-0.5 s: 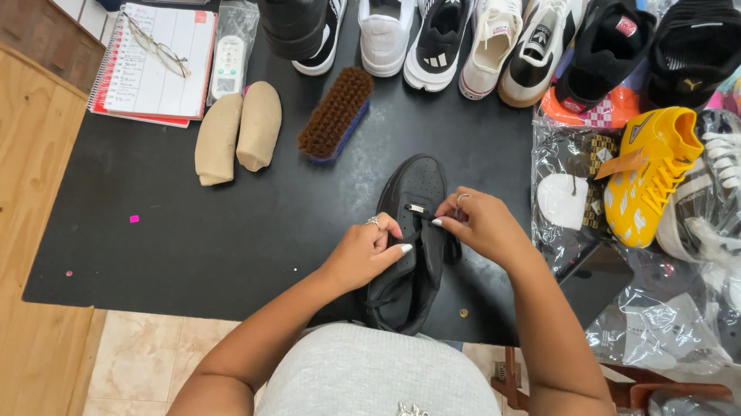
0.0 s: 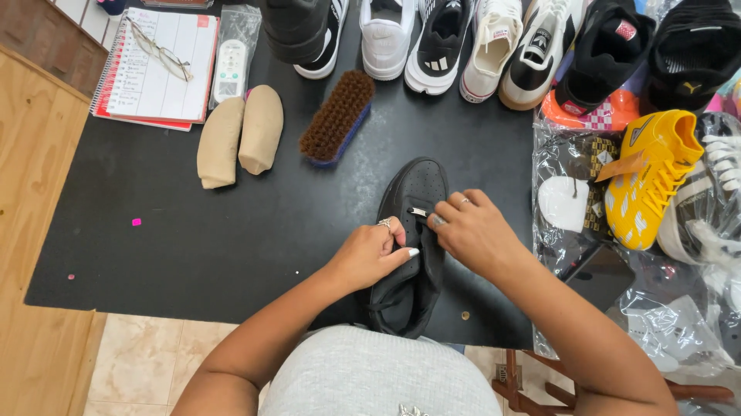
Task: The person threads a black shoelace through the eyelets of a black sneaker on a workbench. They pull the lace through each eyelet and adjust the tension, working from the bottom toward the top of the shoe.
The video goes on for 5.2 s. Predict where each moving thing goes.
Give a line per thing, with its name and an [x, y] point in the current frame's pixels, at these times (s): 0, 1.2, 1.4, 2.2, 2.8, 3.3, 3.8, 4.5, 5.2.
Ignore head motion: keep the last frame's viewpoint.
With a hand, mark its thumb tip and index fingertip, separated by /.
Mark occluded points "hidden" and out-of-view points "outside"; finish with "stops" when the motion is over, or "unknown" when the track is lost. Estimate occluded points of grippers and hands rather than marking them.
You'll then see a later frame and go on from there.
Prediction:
black shoelace: [428, 222] [418, 221] [420, 223] [352, 240] [402, 232] [364, 251] [352, 247] [476, 281] [439, 250]
left hand: [408, 253]/[398, 247] [409, 246]/[388, 249] [405, 250]/[386, 253] [258, 266]/[246, 277] [396, 238]/[382, 240] [319, 274]/[298, 282] [278, 274]/[258, 285] [394, 283]/[396, 224] [376, 261]/[387, 213]
right hand: [438, 226]/[449, 228] [428, 216]/[429, 213] [420, 236]/[428, 211] [426, 240]/[436, 219] [421, 242]/[432, 216] [424, 240]/[430, 214] [425, 239]/[430, 209] [569, 354]/[566, 353] [440, 269]/[444, 234]

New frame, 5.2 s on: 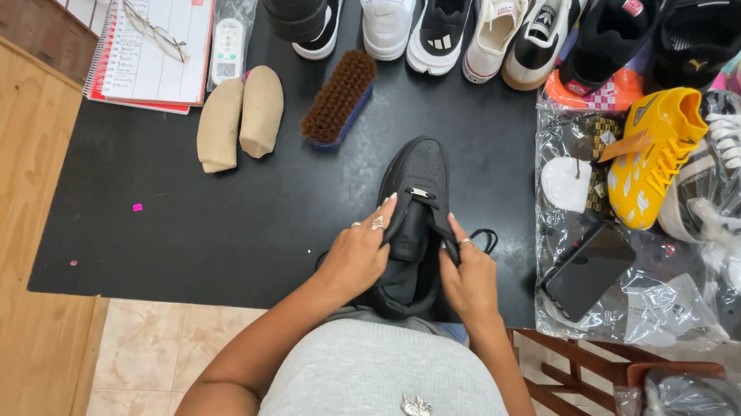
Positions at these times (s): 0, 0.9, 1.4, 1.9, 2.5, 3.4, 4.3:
black shoelace: [445, 233] [437, 229] [392, 202] [406, 201] [381, 206] [383, 201] [244, 228]
left hand: [382, 245]/[392, 197] [402, 267]/[395, 261] [349, 226]/[357, 204] [395, 209]/[390, 199] [351, 232]/[333, 234] [373, 205]/[373, 221] outside
right hand: [446, 252]/[449, 217] [443, 254]/[451, 219] [435, 257]/[450, 222] [450, 218]/[444, 204] [412, 196]/[407, 192] stops

